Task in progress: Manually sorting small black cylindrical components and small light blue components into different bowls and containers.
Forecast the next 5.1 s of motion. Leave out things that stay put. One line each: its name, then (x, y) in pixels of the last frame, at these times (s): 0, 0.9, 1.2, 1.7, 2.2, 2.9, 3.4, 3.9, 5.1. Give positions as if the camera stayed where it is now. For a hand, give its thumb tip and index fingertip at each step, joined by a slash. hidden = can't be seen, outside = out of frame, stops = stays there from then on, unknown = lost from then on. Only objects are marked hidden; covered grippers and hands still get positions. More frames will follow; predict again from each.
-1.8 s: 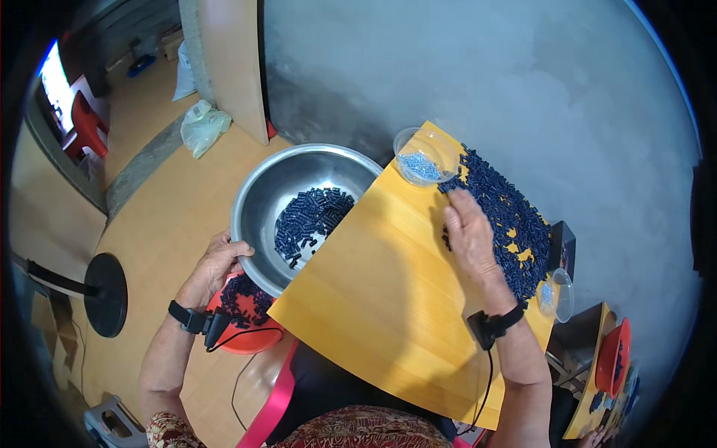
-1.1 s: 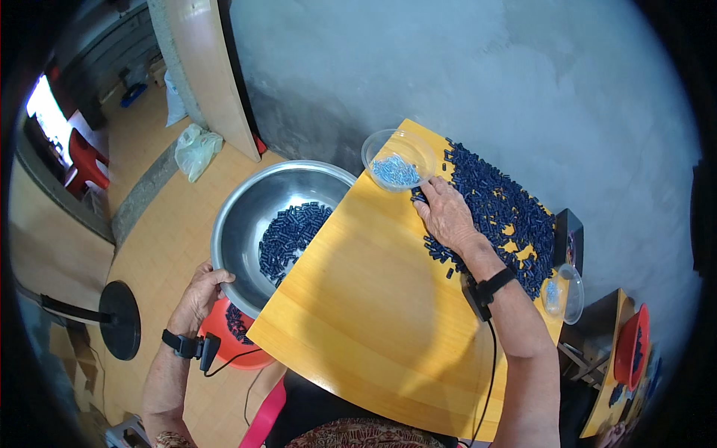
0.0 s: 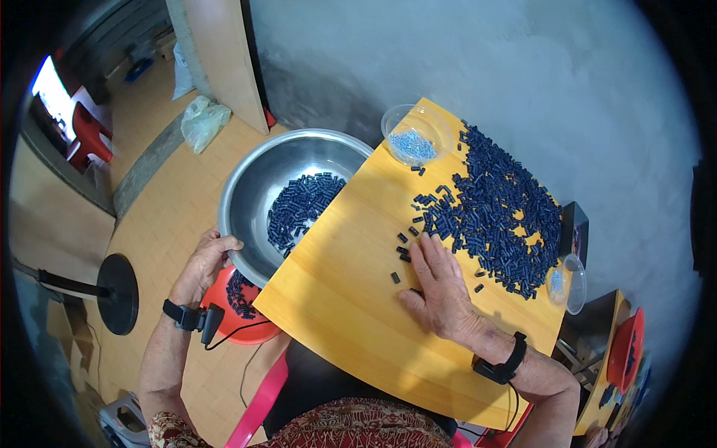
bunch of small black cylinders: (411, 256) (411, 261) (416, 261) (416, 261) (416, 261) (389, 268) (395, 258) (399, 262) (390, 267)
right hand: (405, 296)/(418, 245) (424, 278)/(435, 231) (445, 314)/(466, 266) (341, 360)/(333, 308) (412, 338)/(430, 283) (378, 294)/(391, 233) (355, 345)/(351, 292) (411, 292)/(419, 256) (410, 281)/(409, 254)

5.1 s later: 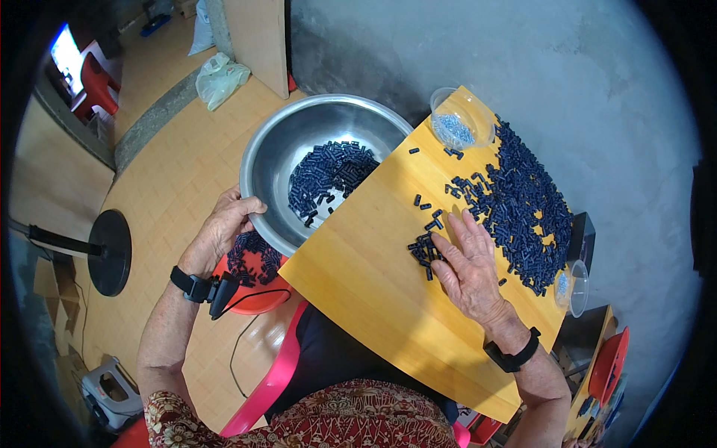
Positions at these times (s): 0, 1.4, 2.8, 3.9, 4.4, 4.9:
right hand: (439, 265)/(441, 237) (435, 237)/(437, 231) (491, 255)/(491, 252) (489, 192)/(482, 173) (435, 295)/(477, 236) (404, 265)/(425, 215)

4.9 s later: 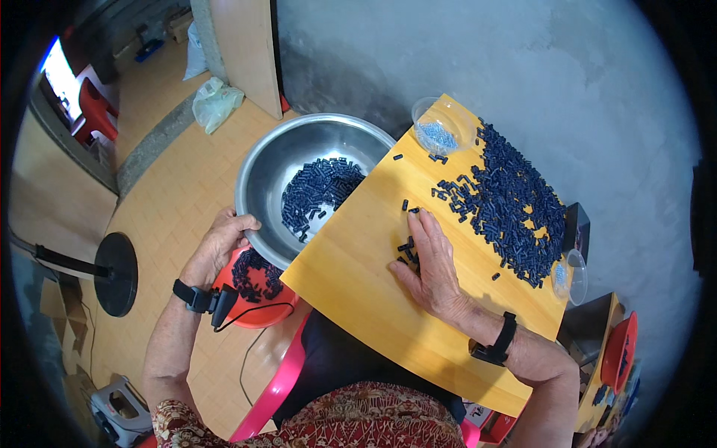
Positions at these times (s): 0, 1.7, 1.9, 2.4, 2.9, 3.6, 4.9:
clear plastic tub with many light blue parts: (444, 127) (444, 127) (444, 127) (444, 127) (443, 121) (457, 120) (457, 120)
bunch of small black cylinders: (410, 253) (376, 232) (343, 205) hidden hidden hidden hidden
right hand: (397, 269)/(413, 218) (363, 224)/(396, 186) (337, 202)/(363, 168) (329, 181)/(348, 149) (428, 147)/(435, 137) (425, 154)/(438, 148) (439, 205)/(451, 178)

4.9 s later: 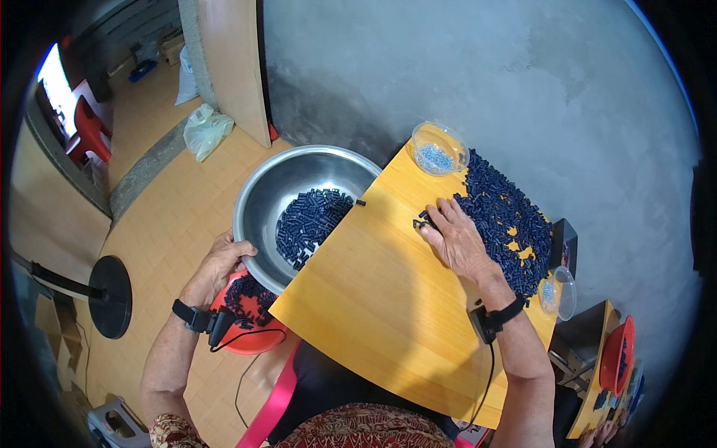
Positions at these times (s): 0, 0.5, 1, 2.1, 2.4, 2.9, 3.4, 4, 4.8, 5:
bunch of small black cylinders: (428, 218) (432, 244) (429, 264) (424, 264) (423, 267) (423, 267) (419, 269) (414, 273) (315, 225) hidden
right hand: (424, 231)/(435, 205) (430, 279)/(446, 238) (424, 294)/(443, 251) (440, 283)/(444, 252) (443, 272)/(443, 265) (465, 259)/(472, 253) (390, 306)/(413, 256) (392, 307)/(407, 260) (306, 213)/(319, 174) (314, 209)/(318, 175)

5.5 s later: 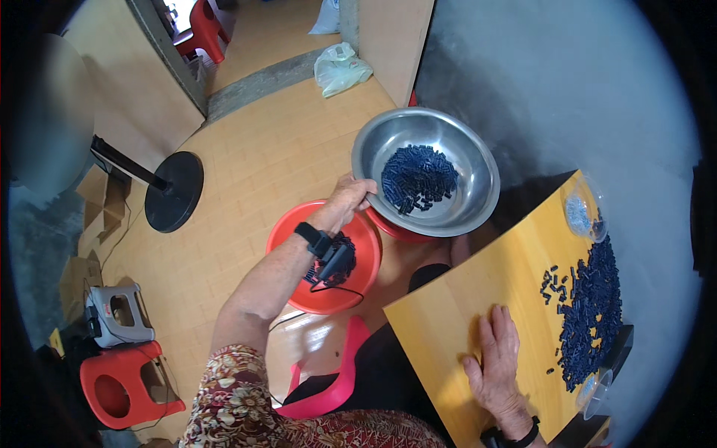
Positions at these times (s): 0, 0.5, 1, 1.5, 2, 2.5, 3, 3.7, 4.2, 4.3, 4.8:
stainless steel bowl: (426, 172) (416, 193) stops
left hand: (375, 187)/(374, 183) (387, 208)/(384, 213) (365, 226)/(355, 224) (328, 360)/(330, 357) (347, 369)/(345, 367) (348, 368)/(348, 363) (348, 373)/(348, 372) (358, 386)/(357, 385) (356, 371)/(360, 365) (350, 376)/(355, 374) (355, 372)/(357, 369)
right hand: (468, 357)/(488, 320) (472, 361)/(490, 326) (480, 353)/(497, 319) (485, 347)/(503, 310) (489, 359)/(510, 320) unknown

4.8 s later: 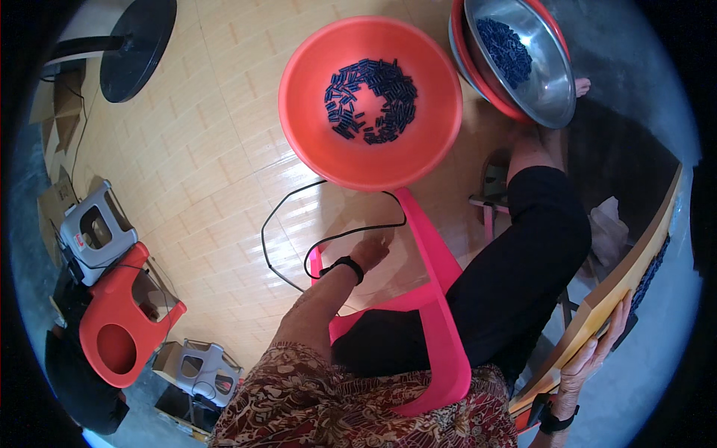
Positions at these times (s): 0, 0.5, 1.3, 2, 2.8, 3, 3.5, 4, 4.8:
left hand: (383, 250)/(384, 245) (385, 234)/(387, 229) (366, 217)/(365, 216) (369, 212)/(369, 206) (361, 232)/(363, 228) (358, 255)/(359, 252) (525, 427)/(524, 414) (615, 302)/(619, 289) (627, 260)/(630, 254)

